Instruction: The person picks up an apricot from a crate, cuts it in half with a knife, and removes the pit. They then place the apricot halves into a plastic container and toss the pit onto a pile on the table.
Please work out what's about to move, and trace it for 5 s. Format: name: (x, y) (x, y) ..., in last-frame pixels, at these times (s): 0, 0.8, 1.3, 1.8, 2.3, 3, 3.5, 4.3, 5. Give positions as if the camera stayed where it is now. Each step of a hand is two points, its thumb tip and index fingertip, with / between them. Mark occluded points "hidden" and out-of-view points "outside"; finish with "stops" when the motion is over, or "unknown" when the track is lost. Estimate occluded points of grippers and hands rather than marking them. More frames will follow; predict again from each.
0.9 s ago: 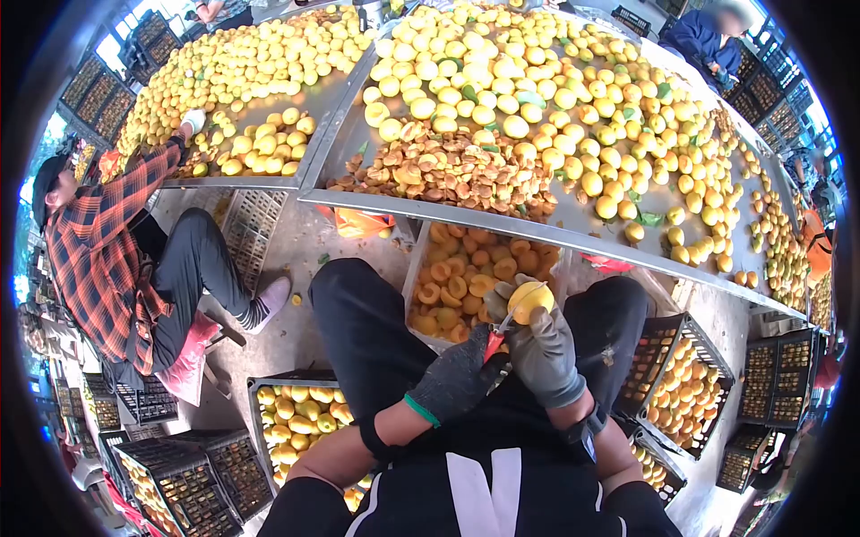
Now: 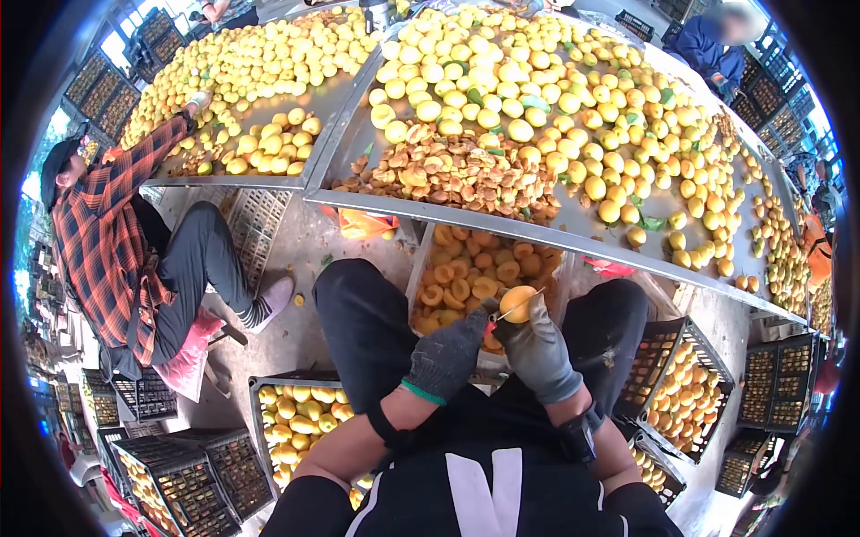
curved knife with red handle: (500, 317) (484, 304) (523, 355) (460, 268) (519, 358) (519, 324) (528, 348) (449, 244) (436, 252)
yellow apricot: (520, 305) (512, 319) (506, 328) (507, 311) (510, 327) (515, 314) (521, 325) (531, 305) (515, 304)
cut apricot half: hidden hidden hidden hidden hidden hidden hidden (483, 277) (463, 281)
left hand: (477, 337)/(478, 319) (489, 340)/(470, 294) (516, 366)/(510, 314) (493, 288)/(503, 280) (514, 349)/(529, 294) (518, 336)/(511, 291) (533, 350)/(537, 298) (466, 251)/(499, 259) (456, 261)/(479, 268)
right hand: (540, 298)/(507, 290) (540, 296)/(495, 304) (488, 338)/(501, 305) (523, 299)/(506, 288) (485, 350)/(514, 286) (500, 324)/(515, 283) (486, 334)/(527, 290) (540, 294)/(525, 280) (492, 323)/(476, 315)

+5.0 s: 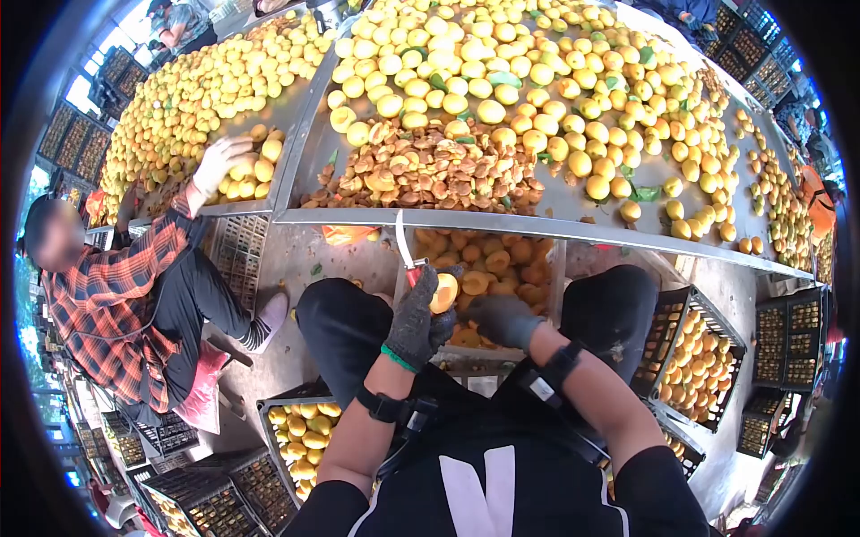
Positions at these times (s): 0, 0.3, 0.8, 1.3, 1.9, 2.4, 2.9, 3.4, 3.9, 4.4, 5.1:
curved knife with red handle: (410, 264) (426, 268) (433, 267) (444, 282) (399, 282) (394, 294) (434, 272) (429, 269) (396, 291) (384, 319) (407, 314)
yellow apricot: (502, 308) (494, 309) (481, 309) (474, 335) (466, 367) (477, 372) (477, 369) (493, 321) (475, 365) (479, 361) (481, 361)
cut apricot half: (442, 291) (446, 293) hidden hidden (441, 301) (446, 301) (467, 286) hidden hidden hidden hidden
left hand: (432, 272)/(459, 274) (441, 281)/(446, 290) (445, 284)/(427, 258) (458, 292)/(453, 277) (436, 307)/(443, 285) (414, 293)/(457, 276) (450, 273)/(465, 264) (453, 275)/(460, 261) (423, 281)/(443, 272) (414, 300)/(431, 296) (435, 295)/(445, 296)
right hand: (484, 323)/(466, 317) (473, 338)/(458, 330) (464, 328)/(467, 289) (519, 169)/(520, 156) (463, 352)/(447, 345) (477, 346)/(459, 355) (470, 345)/(466, 350) (488, 313)/(475, 312) (475, 347)/(461, 352) (467, 372)/(465, 349) (468, 369)/(472, 349)

